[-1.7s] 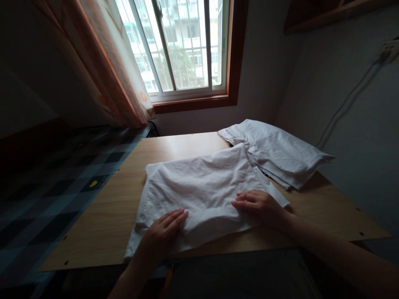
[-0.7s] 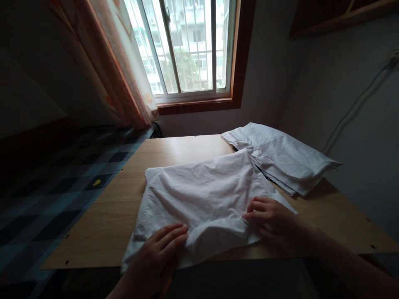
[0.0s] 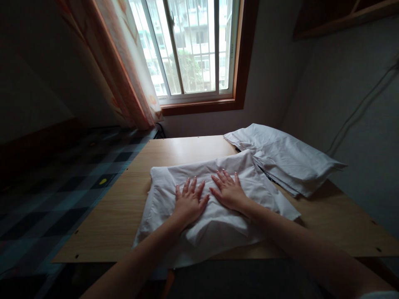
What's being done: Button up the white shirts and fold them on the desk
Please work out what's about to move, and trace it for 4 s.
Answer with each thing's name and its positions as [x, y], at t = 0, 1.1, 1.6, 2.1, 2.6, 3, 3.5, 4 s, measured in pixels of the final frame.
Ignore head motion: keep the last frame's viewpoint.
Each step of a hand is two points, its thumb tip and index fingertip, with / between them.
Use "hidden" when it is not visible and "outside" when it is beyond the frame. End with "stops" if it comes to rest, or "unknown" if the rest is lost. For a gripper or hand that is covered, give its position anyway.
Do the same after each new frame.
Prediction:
left hand: [208, 197]/[205, 183] [201, 177]/[197, 168] [200, 176]/[195, 169] [178, 175]/[173, 169] [177, 173]/[171, 167] [170, 175]/[168, 168] [157, 208]/[152, 194] [127, 232]/[127, 232]
right hand: [211, 189]/[212, 177] [201, 175]/[199, 168] [215, 168]/[220, 160] [230, 166]/[233, 159] [232, 166]/[237, 158] [234, 165]/[238, 158] [234, 164]/[233, 161] [262, 172]/[263, 173]

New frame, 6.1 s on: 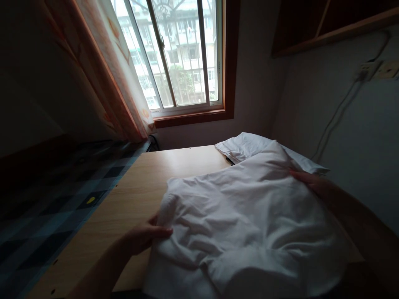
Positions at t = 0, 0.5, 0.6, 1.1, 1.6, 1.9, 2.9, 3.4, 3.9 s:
folded white shirt: [243, 224] [288, 159] [285, 155] [275, 167] [273, 170] stops
left hand: [173, 228]/[180, 213] [224, 130]/[221, 123] [225, 119]/[220, 111] [206, 169]/[205, 161] [180, 187]/[175, 171] [193, 199]/[189, 185] [190, 196]/[188, 186] [189, 196]/[188, 186] unknown
right hand: [287, 174]/[277, 178] [343, 143]/[324, 144] [339, 141]/[322, 140] [309, 178]/[312, 172] [227, 185]/[226, 174] [211, 196]/[213, 185] stops

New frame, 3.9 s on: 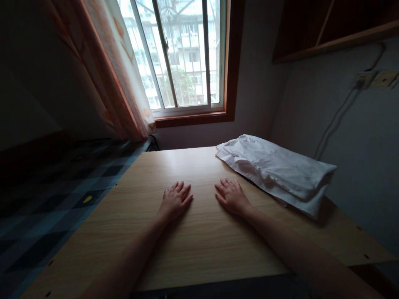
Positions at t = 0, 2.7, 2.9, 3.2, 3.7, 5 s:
white collared button shirt: hidden hidden [231, 248] [227, 250] [234, 246] [227, 233]

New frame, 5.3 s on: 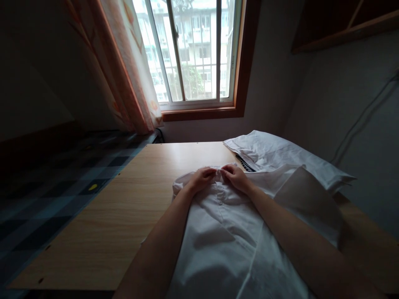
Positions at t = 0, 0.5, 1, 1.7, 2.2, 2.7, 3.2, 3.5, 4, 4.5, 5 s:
white collared button shirt: [232, 235] [230, 231] [228, 231] [229, 233] [226, 230] [232, 227] [227, 219] [226, 219] [228, 221] [230, 219] [230, 218]
left hand: [215, 175]/[219, 176] [217, 174]/[218, 175] [217, 175]/[216, 175] [214, 172]/[214, 175] [208, 165]/[208, 166] [220, 179]/[225, 179] [217, 178]/[220, 176] [220, 179]/[223, 179] [222, 181]/[225, 182] [221, 179]/[223, 181] [220, 179]/[221, 178]
right hand: [221, 171]/[221, 173] [221, 170]/[220, 173] [220, 175]/[218, 174] [218, 175]/[222, 177] [228, 166]/[226, 166] [227, 155]/[226, 155] [227, 151]/[227, 150] [226, 175]/[220, 173] [227, 182]/[229, 185] [229, 178]/[226, 181] [227, 179]/[224, 178]

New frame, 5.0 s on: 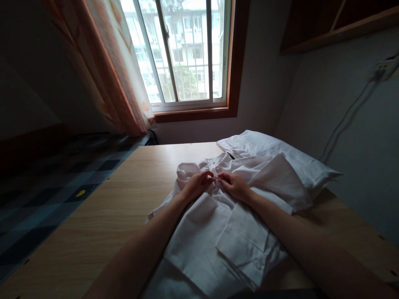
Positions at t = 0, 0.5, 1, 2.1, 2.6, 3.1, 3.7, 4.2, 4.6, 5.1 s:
left hand: [213, 180]/[213, 179] [211, 181]/[213, 182] [212, 182]/[213, 185] [213, 183]/[213, 186] [211, 180]/[209, 182] [205, 180]/[208, 179] [215, 192]/[216, 189] [214, 190]/[217, 191] [214, 191]/[217, 192] [212, 191]/[214, 191]
right hand: [220, 181]/[216, 179] [219, 184]/[217, 182] [215, 185]/[217, 184] [218, 185]/[218, 186] [219, 176]/[224, 185] [227, 166]/[227, 175] [228, 165]/[229, 175] [229, 164]/[230, 174] [228, 165]/[230, 175] [221, 187]/[211, 178]

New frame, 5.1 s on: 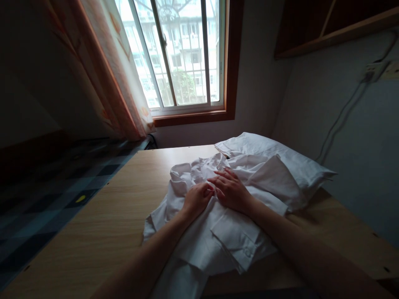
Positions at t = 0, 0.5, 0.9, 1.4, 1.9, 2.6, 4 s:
left hand: [211, 193]/[213, 193] [213, 193]/[211, 194] [211, 194]/[209, 195] [214, 191]/[212, 194] [213, 192]/[214, 192] [205, 185]/[205, 188] [181, 171]/[181, 172]
right hand: [219, 189]/[209, 181] [216, 189]/[220, 195] [212, 189]/[218, 197] [214, 188]/[215, 196] [214, 187]/[216, 196] [218, 180]/[217, 187] [230, 276]/[226, 279]

